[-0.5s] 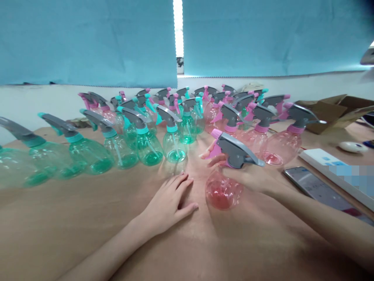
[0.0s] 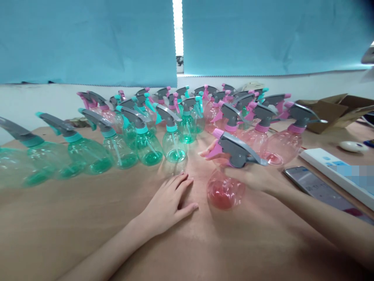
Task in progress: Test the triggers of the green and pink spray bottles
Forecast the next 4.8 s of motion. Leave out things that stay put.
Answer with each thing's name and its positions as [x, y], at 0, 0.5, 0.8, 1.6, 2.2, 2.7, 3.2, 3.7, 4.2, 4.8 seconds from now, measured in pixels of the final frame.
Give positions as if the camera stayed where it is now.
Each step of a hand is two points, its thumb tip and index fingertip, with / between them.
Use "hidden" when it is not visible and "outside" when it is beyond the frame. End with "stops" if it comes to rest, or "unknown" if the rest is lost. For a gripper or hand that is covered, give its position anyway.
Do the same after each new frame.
right hand: [223, 169]/[205, 160] [216, 163]/[206, 142] [215, 163]/[209, 145] [217, 164]/[217, 163] [220, 167]/[205, 157] unknown

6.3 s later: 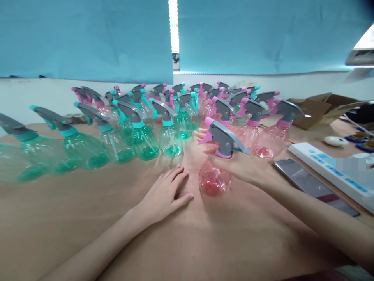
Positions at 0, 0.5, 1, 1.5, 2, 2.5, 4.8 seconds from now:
pink spray bottle: [218, 163] [222, 167] [201, 147] [194, 137] [193, 133] [191, 129] [191, 129]
left hand: [192, 196]/[189, 174] [192, 194]/[188, 173] [192, 195]/[189, 173] [191, 196]/[188, 174] [192, 196]/[189, 175] [191, 196]/[188, 175] [197, 218]/[191, 173]
right hand: [211, 154]/[214, 159] [212, 177]/[211, 139] [197, 153]/[204, 143] [192, 141]/[195, 129] [191, 137]/[193, 125] [217, 142]/[216, 137] unknown

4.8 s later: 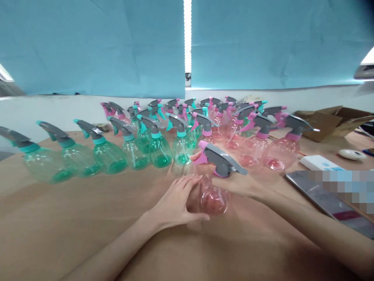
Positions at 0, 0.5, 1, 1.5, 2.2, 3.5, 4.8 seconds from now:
left hand: [210, 224]/[203, 180] [208, 219]/[201, 182] [204, 211]/[199, 180] [205, 212]/[198, 181] unknown

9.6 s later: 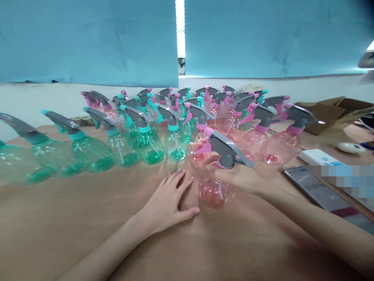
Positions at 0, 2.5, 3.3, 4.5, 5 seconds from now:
pink spray bottle: [218, 174] hidden [234, 152] [227, 133] [227, 133]
left hand: [199, 212]/[193, 180] [197, 209]/[193, 179] [198, 208]/[192, 179] [201, 208]/[196, 181] [236, 206]/[233, 186]

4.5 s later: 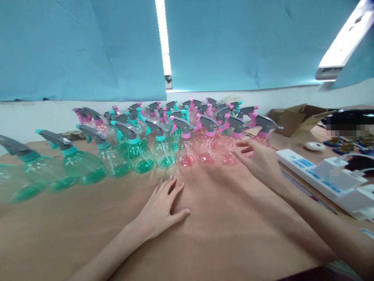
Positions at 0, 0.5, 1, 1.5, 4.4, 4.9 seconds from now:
pink spray bottle: [233, 142] [236, 143] [240, 172] [192, 190] [194, 184] [193, 183]
left hand: [189, 212]/[185, 187] [219, 206]/[217, 188] [228, 198]/[217, 171] [205, 210]/[189, 171] [185, 213]/[184, 188] [184, 213]/[183, 189]
right hand: [233, 151]/[234, 146] [230, 145]/[240, 136] [233, 177]/[239, 159] [192, 202]/[201, 180] [184, 179]/[184, 177] [188, 176]/[187, 173]

